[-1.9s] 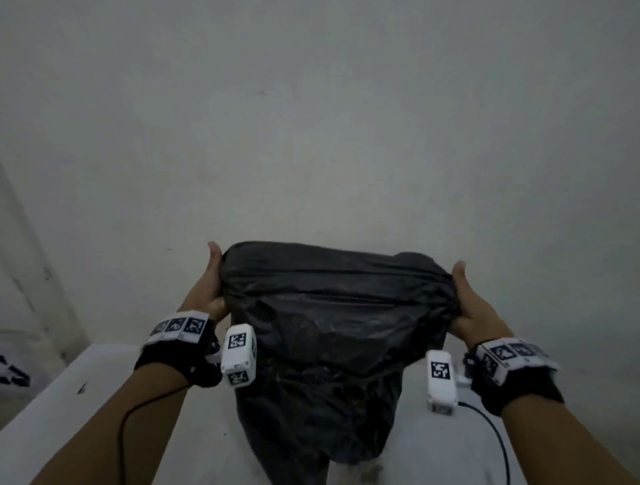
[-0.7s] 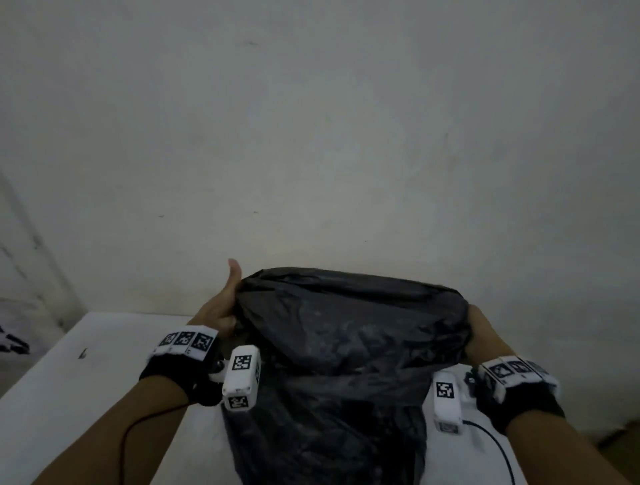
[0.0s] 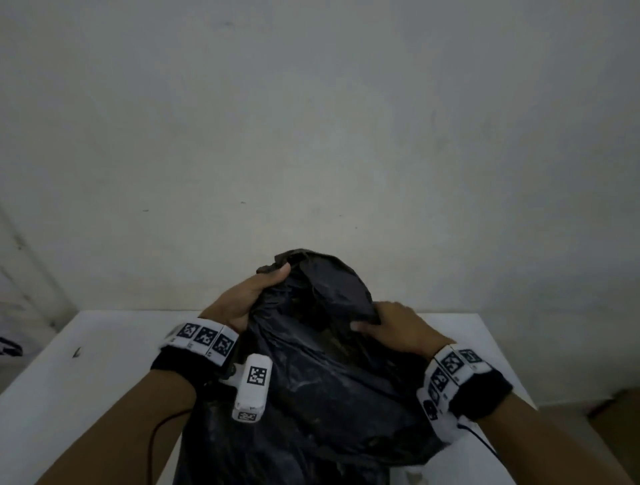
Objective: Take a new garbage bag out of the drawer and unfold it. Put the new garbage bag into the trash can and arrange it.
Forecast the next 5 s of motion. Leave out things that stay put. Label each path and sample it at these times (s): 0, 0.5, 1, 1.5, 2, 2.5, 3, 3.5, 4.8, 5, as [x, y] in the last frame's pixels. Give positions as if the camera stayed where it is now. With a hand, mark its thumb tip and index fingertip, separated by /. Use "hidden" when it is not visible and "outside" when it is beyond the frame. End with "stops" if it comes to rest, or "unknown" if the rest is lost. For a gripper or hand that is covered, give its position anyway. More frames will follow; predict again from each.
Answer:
black plastic garbage bag: [315, 378] [344, 386] [364, 387] outside outside outside outside outside outside outside
left hand: [299, 275]/[315, 281] [291, 319]/[272, 347] [279, 314]/[304, 323] [427, 461]/outside outside outside outside outside outside outside
right hand: [348, 325]/[358, 317] [397, 289]/[385, 295] [521, 331]/[486, 321] outside unknown

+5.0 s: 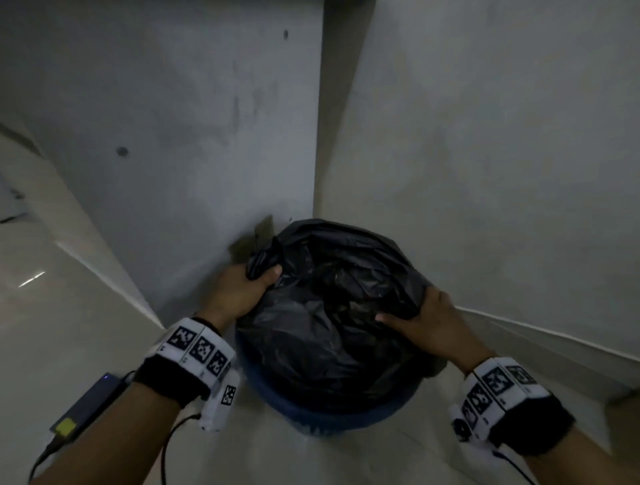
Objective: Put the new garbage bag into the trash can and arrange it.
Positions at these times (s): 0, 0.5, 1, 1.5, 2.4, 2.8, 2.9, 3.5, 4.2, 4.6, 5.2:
black plastic garbage bag: [332, 312] [319, 323] [314, 320] [334, 304] [336, 340] [339, 340] [339, 354] [337, 354] [340, 340] [333, 327] [343, 311]
left hand: [281, 265]/[270, 267] [289, 282]/[285, 285] [277, 292]/[262, 292] [275, 272]/[274, 275] [272, 360]/[287, 366] [279, 344]/[305, 340] [288, 360]/[324, 364] [287, 391]/[307, 369] [287, 351]/[263, 344] [360, 390]/[353, 352] [306, 348]/[296, 327]
right hand: [372, 313]/[413, 288] [353, 330]/[353, 308] [353, 335]/[369, 314] [403, 294]/[403, 297] [388, 348]/[415, 390] [421, 355]/[414, 368] [427, 388]/[431, 402] [424, 411]/[414, 398] [454, 321]/[446, 318] [383, 332]/[400, 339] [422, 314]/[414, 316]

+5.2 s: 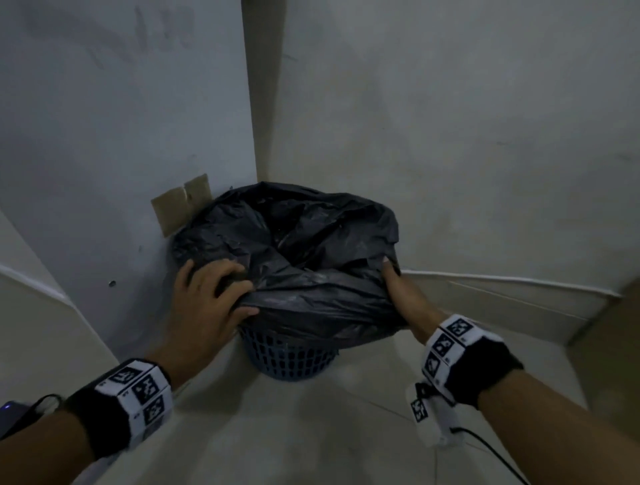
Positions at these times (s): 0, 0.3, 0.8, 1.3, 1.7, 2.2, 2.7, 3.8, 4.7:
black plastic garbage bag: [295, 262] [292, 258] [306, 263] [313, 262] [309, 273] [280, 269] [283, 262] [288, 265] [314, 262]
left hand: [254, 299]/[242, 283] [252, 292]/[258, 313] [241, 289]/[263, 290] [216, 279]/[238, 281] [219, 276]/[244, 289] [278, 298]/[270, 302] [305, 314]/[287, 306] [337, 324]/[317, 272] [275, 245]/[274, 261]
right hand: [379, 255]/[373, 268] [369, 257]/[365, 265] [382, 248]/[379, 274] [425, 241]/[402, 263] [406, 250]/[382, 266] [364, 270]/[347, 286] [401, 253]/[393, 276] [362, 218]/[332, 229] [403, 223]/[382, 246]

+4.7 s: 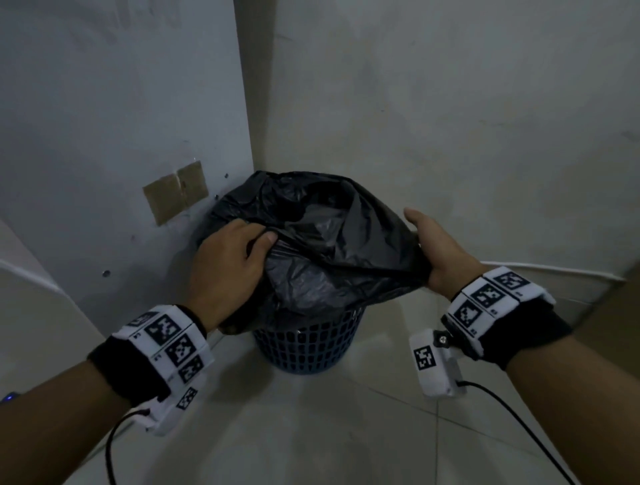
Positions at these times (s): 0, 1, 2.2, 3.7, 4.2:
black plastic garbage bag: [310, 248] [287, 231] [291, 229] [253, 228] [248, 224]
left hand: [270, 231]/[269, 248] [306, 273]/[302, 279] [241, 197]/[257, 223] [183, 170]/[212, 189] [189, 170]/[216, 179]
right hand: [401, 207]/[380, 231] [379, 201]/[364, 201] [347, 189]/[342, 210] [328, 220]/[319, 236] [310, 180]/[317, 170]

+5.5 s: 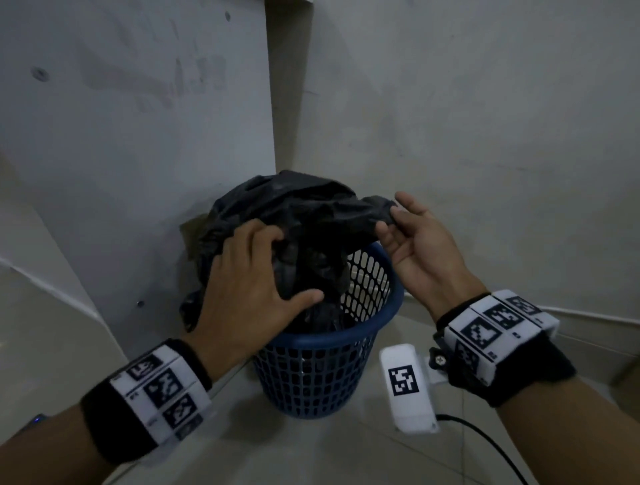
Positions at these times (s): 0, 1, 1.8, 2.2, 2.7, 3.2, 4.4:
black plastic garbage bag: [290, 240] [291, 240] [298, 276] [294, 268] [304, 255] [315, 254] [329, 279]
left hand: [323, 292]/[283, 241] [262, 222]/[269, 236] [289, 348]/[281, 361] [272, 313]/[295, 335] [281, 296]/[298, 296] [276, 294]/[290, 293] [267, 327]/[284, 351]
right hand: [390, 210]/[396, 197] [407, 213]/[414, 196] [390, 280]/[382, 292] [350, 299]/[331, 317] [395, 304]/[380, 298] [416, 277]/[409, 283] [416, 317]/[401, 314]

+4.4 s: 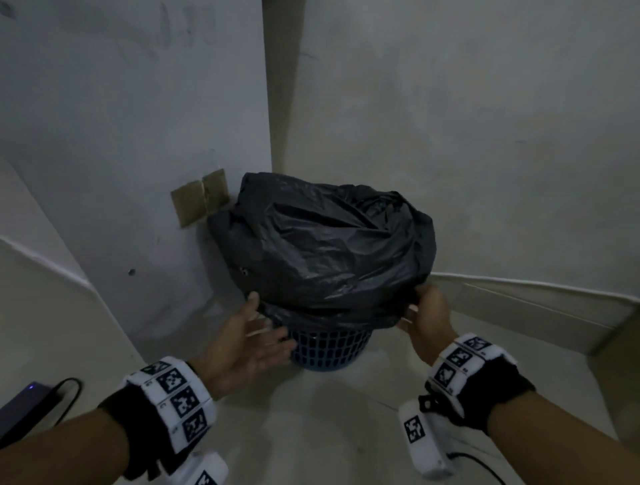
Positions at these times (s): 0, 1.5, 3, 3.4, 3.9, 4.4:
black plastic garbage bag: [325, 250] [302, 234] [308, 250] [309, 247] [306, 241] [312, 248]
left hand: [262, 296]/[279, 320] [254, 260]/[268, 260] [273, 281]/[293, 303] [276, 296]/[291, 338] [295, 274]/[301, 276] [267, 260]/[281, 271]
right hand: [411, 288]/[396, 285] [423, 235]/[391, 233] [390, 277]/[375, 275] [399, 265]/[387, 261] [428, 255]/[389, 260] [369, 267]/[379, 270]

